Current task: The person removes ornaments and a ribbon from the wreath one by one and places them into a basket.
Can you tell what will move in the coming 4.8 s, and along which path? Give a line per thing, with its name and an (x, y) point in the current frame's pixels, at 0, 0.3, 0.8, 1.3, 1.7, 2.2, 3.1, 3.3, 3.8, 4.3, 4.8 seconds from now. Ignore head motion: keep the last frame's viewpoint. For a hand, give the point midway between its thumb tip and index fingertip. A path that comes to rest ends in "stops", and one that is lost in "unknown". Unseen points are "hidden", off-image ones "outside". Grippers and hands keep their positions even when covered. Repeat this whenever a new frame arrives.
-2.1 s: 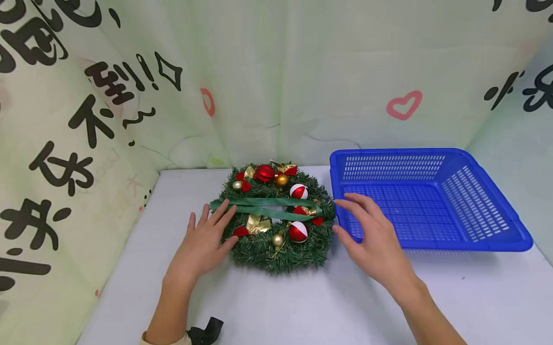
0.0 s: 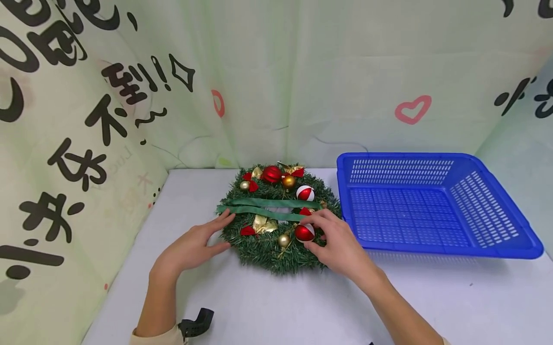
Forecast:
red and white ball ornament: (305, 232) (305, 231) (305, 232) (305, 232) (307, 229) (315, 220) (353, 199) (360, 201) (365, 208) (364, 218) (362, 224)
left hand: (241, 228) (241, 230) (248, 229) (249, 228) stops
right hand: (309, 234) (309, 234) (309, 233) (309, 233) (311, 231) (321, 223) (360, 203) (365, 204) (368, 210) (368, 219) (366, 225)

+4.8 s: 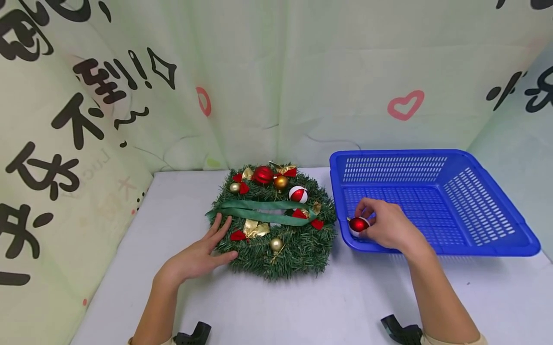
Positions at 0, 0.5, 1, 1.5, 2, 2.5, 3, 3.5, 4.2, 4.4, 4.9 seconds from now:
right hand: (362, 226) (362, 228) (364, 229) (362, 223) (360, 211) (350, 203) (325, 214) (308, 225) (291, 239) (288, 242) (286, 245)

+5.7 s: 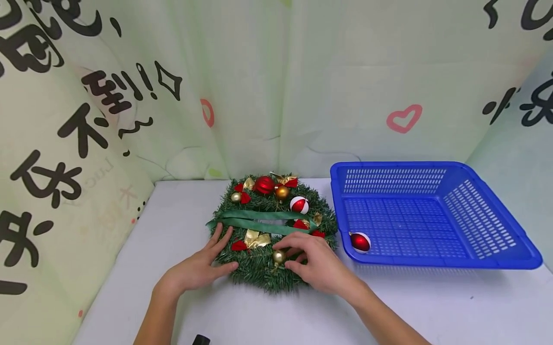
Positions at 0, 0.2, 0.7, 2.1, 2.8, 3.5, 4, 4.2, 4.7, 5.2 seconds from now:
small gold ball ornament: (279, 256) (279, 256) (279, 256) (285, 250) (301, 235) (328, 215) (348, 208) (354, 208) (358, 217) (359, 221)
right hand: (287, 255) (285, 255) (284, 258) (291, 253) (307, 236) (336, 217) (355, 208) (360, 209) (361, 217) (362, 219)

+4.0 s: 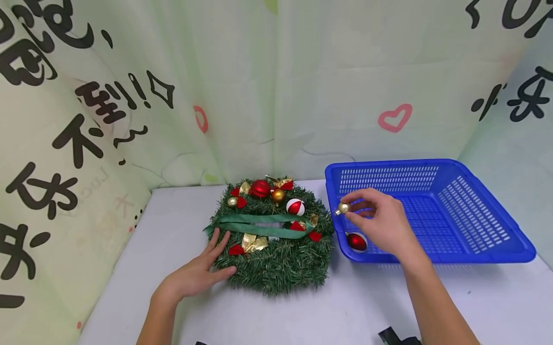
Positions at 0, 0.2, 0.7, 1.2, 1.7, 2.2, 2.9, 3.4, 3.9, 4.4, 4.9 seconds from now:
small gold ball ornament: (343, 208) (349, 208) (353, 216) (355, 221) (353, 222) (353, 226) (352, 228) stops
right hand: (350, 208) (355, 209) (357, 216) (358, 219) (356, 221) (356, 224) (356, 227) (356, 225) (356, 215) (345, 207) (317, 202)

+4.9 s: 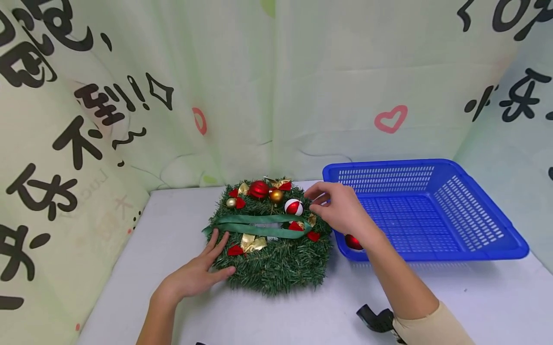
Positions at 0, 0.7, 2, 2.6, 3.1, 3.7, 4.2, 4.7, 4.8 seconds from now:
red and white ball ornament: (294, 208) (293, 208) (293, 207) (296, 203) (300, 200) (308, 200) (325, 200) (342, 200) (346, 201)
right hand: (315, 202) (305, 201) (299, 205) (303, 201) (308, 199) (316, 199) (332, 200) (350, 199) (353, 200)

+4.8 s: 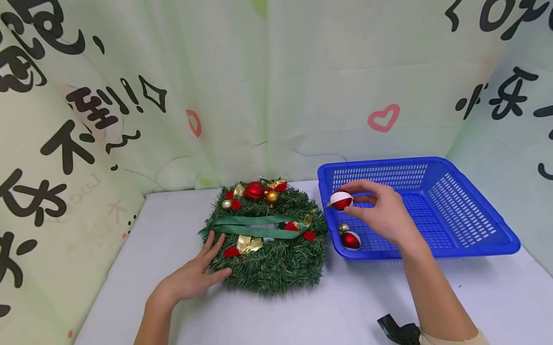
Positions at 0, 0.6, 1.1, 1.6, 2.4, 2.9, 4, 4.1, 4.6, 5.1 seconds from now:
red and white ball ornament: (341, 200) (360, 204) (369, 211) (374, 226) (371, 240) stops
right hand: (348, 199) (366, 202) (374, 208) (378, 223) (376, 234) (374, 234) (369, 215) (368, 213) (349, 197) (319, 188)

